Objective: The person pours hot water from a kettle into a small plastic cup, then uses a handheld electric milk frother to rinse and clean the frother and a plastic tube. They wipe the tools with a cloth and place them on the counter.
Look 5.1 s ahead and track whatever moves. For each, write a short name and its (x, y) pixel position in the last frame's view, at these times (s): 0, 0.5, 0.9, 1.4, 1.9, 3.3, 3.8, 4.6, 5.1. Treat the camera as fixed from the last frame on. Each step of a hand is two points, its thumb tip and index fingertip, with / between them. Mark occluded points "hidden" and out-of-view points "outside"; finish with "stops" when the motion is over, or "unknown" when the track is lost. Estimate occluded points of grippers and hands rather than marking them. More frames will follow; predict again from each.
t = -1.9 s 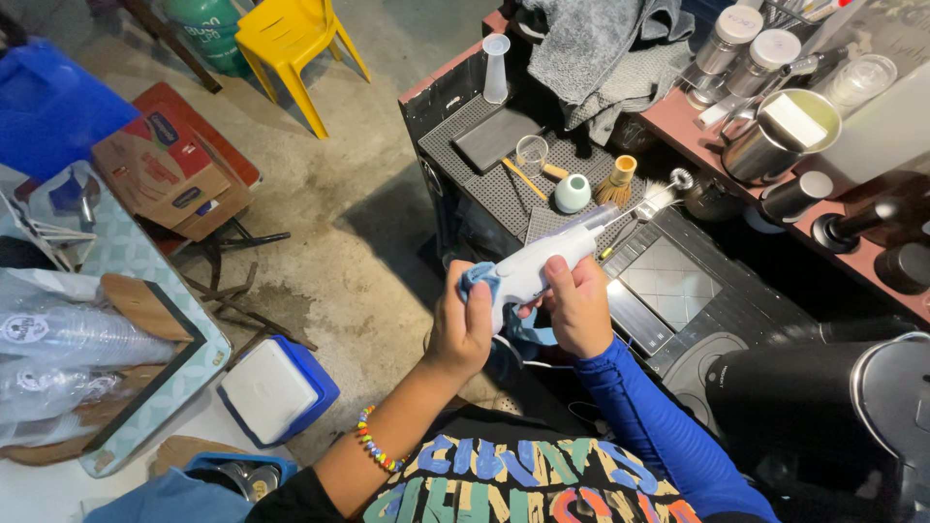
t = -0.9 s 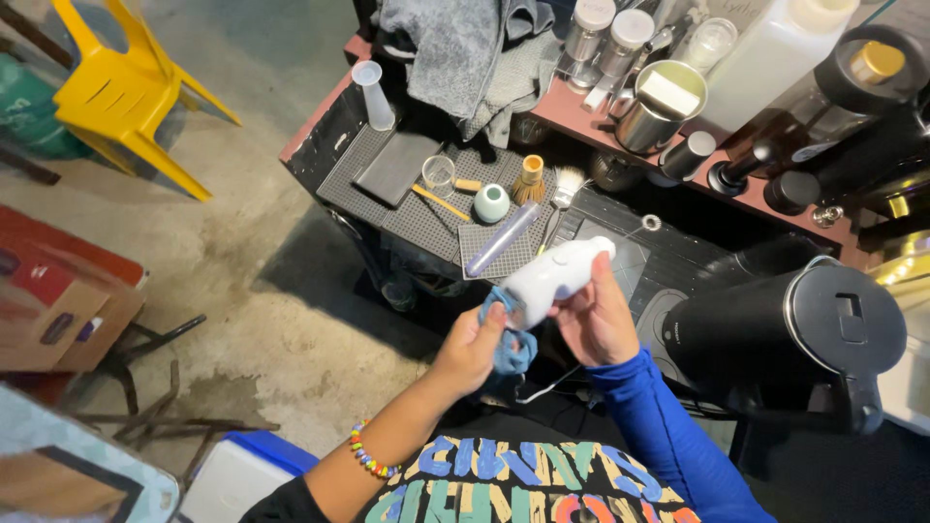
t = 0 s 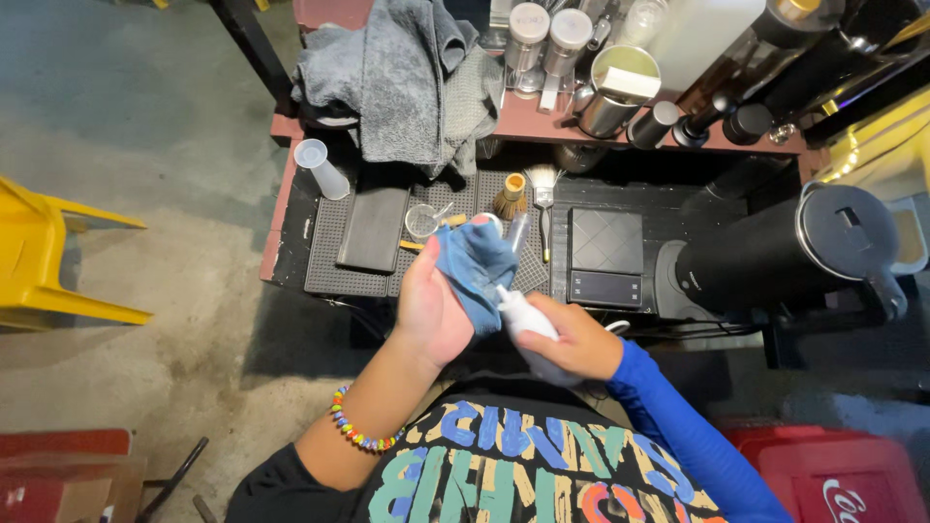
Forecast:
white handheld milk frother: (532, 331) (624, 320) (668, 265) (670, 240) (697, 285) stops
blue cleaning cloth: (475, 269) (372, 262) (429, 342) (439, 312) (467, 303) (809, 452) (686, 409) (514, 368) (569, 350)
clear plastic tube cover: (519, 232) (519, 232) (519, 232) (519, 232) (522, 252) (909, 508) (823, 426) (638, 305) (789, 292)
left hand: (429, 232)/(476, 217) (310, 236)/(355, 215) (417, 334)/(407, 340) (428, 299)/(430, 308) (453, 297)/(456, 311) (787, 400)/(850, 366) (688, 364)/(695, 296) (479, 369)/(487, 340) (495, 341)/(491, 333)
right hand: (525, 342)/(523, 320) (614, 324)/(630, 305) (655, 280)/(685, 275) (656, 256)/(689, 246) (511, 251)/(530, 263) (784, 477)/(779, 422) (783, 384)/(829, 362) (561, 328)/(574, 310) (650, 300)/(654, 290)

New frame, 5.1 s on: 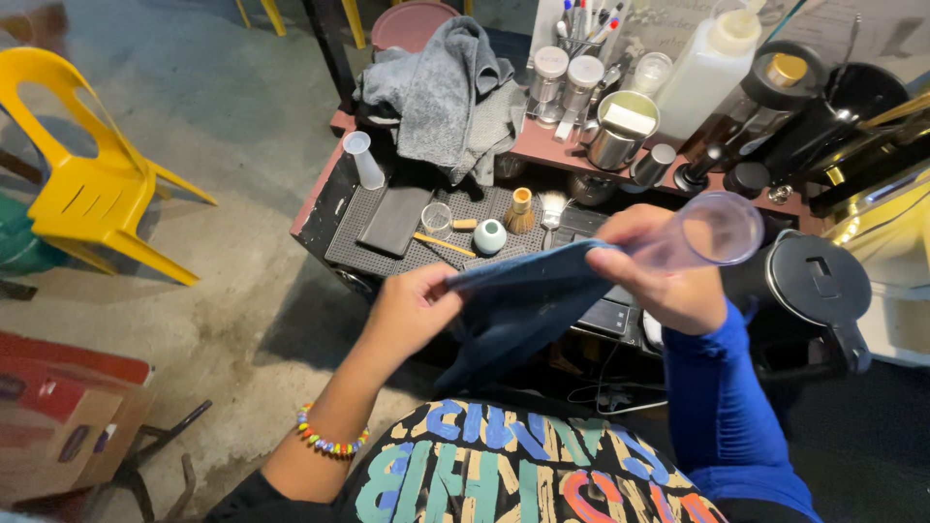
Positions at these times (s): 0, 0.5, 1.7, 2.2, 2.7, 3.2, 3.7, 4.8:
blue cleaning cloth: (523, 305) (521, 240) (623, 266) (638, 251) (626, 275) (607, 236) (637, 238) (641, 242)
clear plastic tube cover: (690, 240) (747, 250) hidden hidden hidden hidden hidden hidden
left hand: (463, 293)/(462, 287) (554, 177)/(551, 190) (563, 298)/(551, 279) (578, 308)/(583, 294) (586, 304)/(578, 283) (580, 295)/(569, 285) (608, 292)/(604, 273) (577, 215)/(593, 207)
right hand: (594, 262)/(601, 256) (675, 278)/(715, 257) (587, 272)/(632, 215) (578, 279)/(642, 214) (577, 296)/(619, 248) outside outside outside

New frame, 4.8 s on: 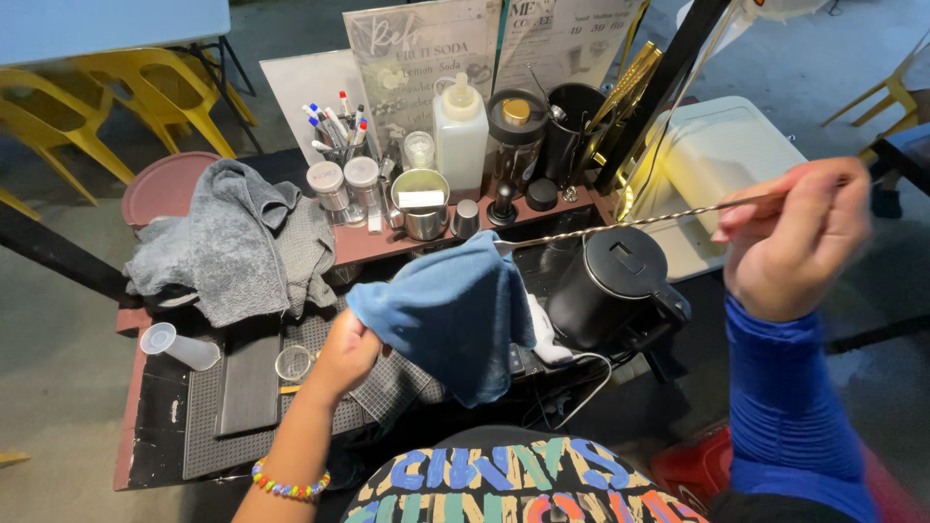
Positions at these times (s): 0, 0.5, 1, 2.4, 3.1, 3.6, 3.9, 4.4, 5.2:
blue cleaning cloth: (450, 312) (502, 316) (525, 332) (481, 349) (475, 333) (514, 352) (470, 343) (516, 356) (486, 372)
clear plastic tube cover: hidden hidden (453, 294) (420, 280) (425, 275) (419, 277) (423, 281) (417, 282) (415, 290)
long twisted metal bar spoon: (654, 219) (622, 269) (568, 289) hidden hidden hidden hidden hidden hidden
left hand: (385, 319)/(396, 304) (386, 295)/(402, 293) (388, 275)/(395, 273) (332, 247)/(377, 226) (352, 226)/(374, 228) (334, 224)/(396, 231) (333, 252)/(405, 234) (331, 242)/(409, 231) (332, 241)/(400, 259)
right hand: (820, 173)/(783, 196) (731, 239)/(704, 246) (600, 285)/(586, 287) (502, 324)/(491, 325) (484, 334)/(491, 311) (492, 332)/(486, 339) (484, 335)/(484, 321) (493, 340)/(480, 342) (494, 350)/(485, 352)

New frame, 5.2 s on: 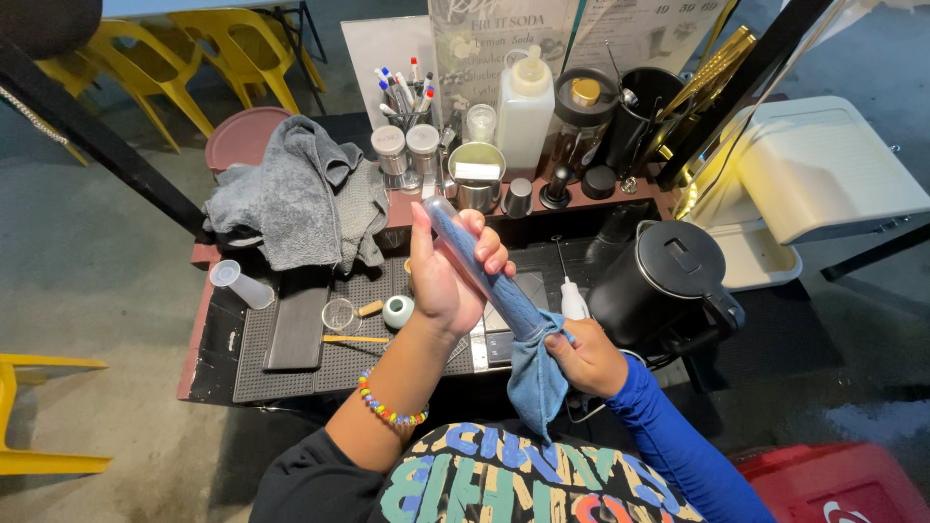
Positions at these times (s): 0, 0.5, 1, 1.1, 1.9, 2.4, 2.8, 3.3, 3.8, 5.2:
blue cleaning cloth: (536, 357) (564, 369) (567, 377) (584, 383) (559, 363) (538, 325) (522, 346) (561, 345) (553, 360) (534, 349)
clear plastic tube cover: (482, 264) (493, 271) (502, 273) (506, 278) (503, 269) (493, 248) (456, 254) (458, 258) (460, 258) (471, 256)
left hand: (409, 205)/(471, 232) (426, 209)/(482, 241) (405, 209)/(500, 226) (410, 200)/(500, 235) (431, 217)/(497, 249) (431, 221)/(484, 215) (366, 227)/(450, 223) (366, 220)/(451, 232) (388, 217)/(454, 230) (389, 225)/(460, 235)
right hand: (548, 337)/(537, 338) (563, 332)/(553, 341) (572, 316)/(546, 343) (573, 320)/(549, 344) (577, 318)/(553, 350) (551, 308)/(547, 306) (536, 311)/(523, 328) (539, 344)/(529, 352) (541, 307)/(521, 333) (551, 317)/(540, 326)

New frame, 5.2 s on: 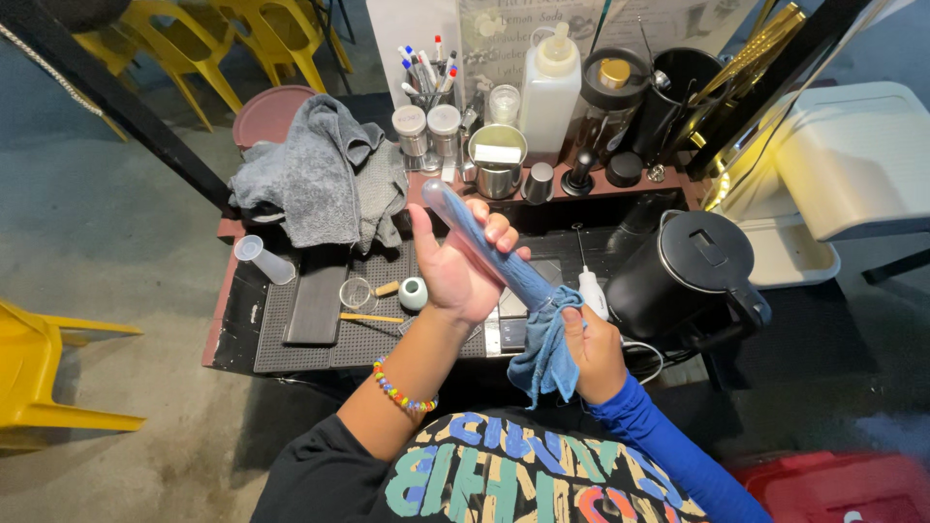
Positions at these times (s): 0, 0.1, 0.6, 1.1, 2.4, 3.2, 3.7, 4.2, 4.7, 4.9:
blue cleaning cloth: (546, 341) (543, 342) (560, 325) (544, 333) (534, 280) (241, 235) (254, 272) (360, 319) (480, 330) (482, 312)
clear plastic tube cover: (487, 244) (482, 245) (501, 234) (508, 244) (274, 219) (248, 294) (214, 332) (311, 348) (474, 296) (472, 304)
left hand: (405, 210)/(476, 222) (403, 206)/(472, 218) (449, 202)/(492, 198) (447, 204)/(502, 215) (284, 187)/(270, 194) (247, 253)/(242, 231) (252, 299)/(228, 289) (351, 337)/(336, 304) (488, 310)/(474, 273) (492, 295)/(482, 277)
right hand: (566, 311)/(554, 319) (567, 313)/(558, 311) (567, 316)/(585, 307) (561, 329)/(562, 315) (556, 320)/(557, 307) (695, 252)/(691, 258) (740, 116)/(746, 95) (546, 282)/(544, 262) (589, 325)/(610, 316) (586, 331)/(611, 313)

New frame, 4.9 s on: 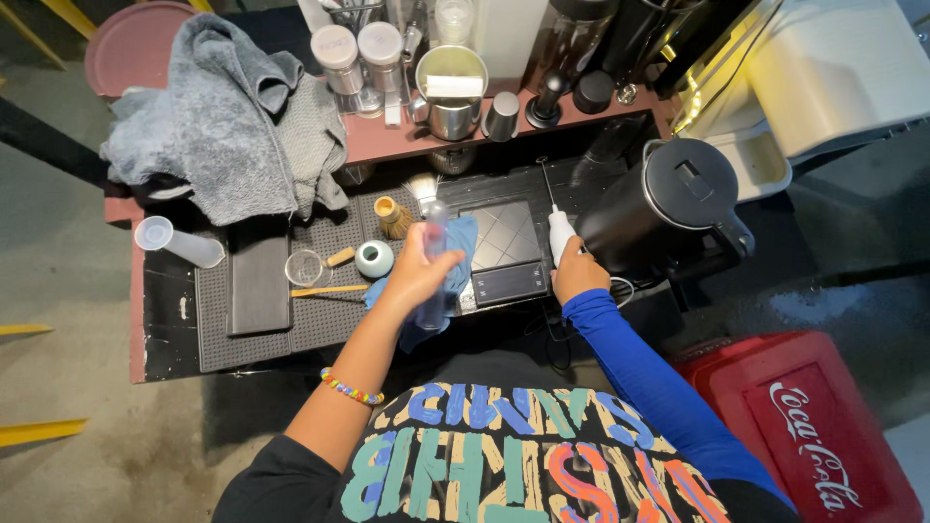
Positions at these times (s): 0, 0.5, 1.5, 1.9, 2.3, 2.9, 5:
white handheld milk frother: (561, 235) (590, 293) (687, 354) (743, 377) (908, 381) (829, 263) hidden
clear plastic tube cover: (433, 264) (470, 229) (617, 241) (690, 261) (904, 244) (775, 200) hidden
left hand: (454, 252)/(439, 232) (443, 205)/(457, 209) (631, 224)/(611, 213) (711, 259)/(684, 240) (745, 224)/(736, 202) (712, 186)/(709, 204) (600, 190)/(619, 207)
right hand: (554, 268)/(578, 246) (588, 339)/(613, 290) (672, 398)/(694, 346) (711, 413)/(738, 366) (881, 417)/(904, 387) (794, 288)/(808, 271) (865, 48)/(913, 25)

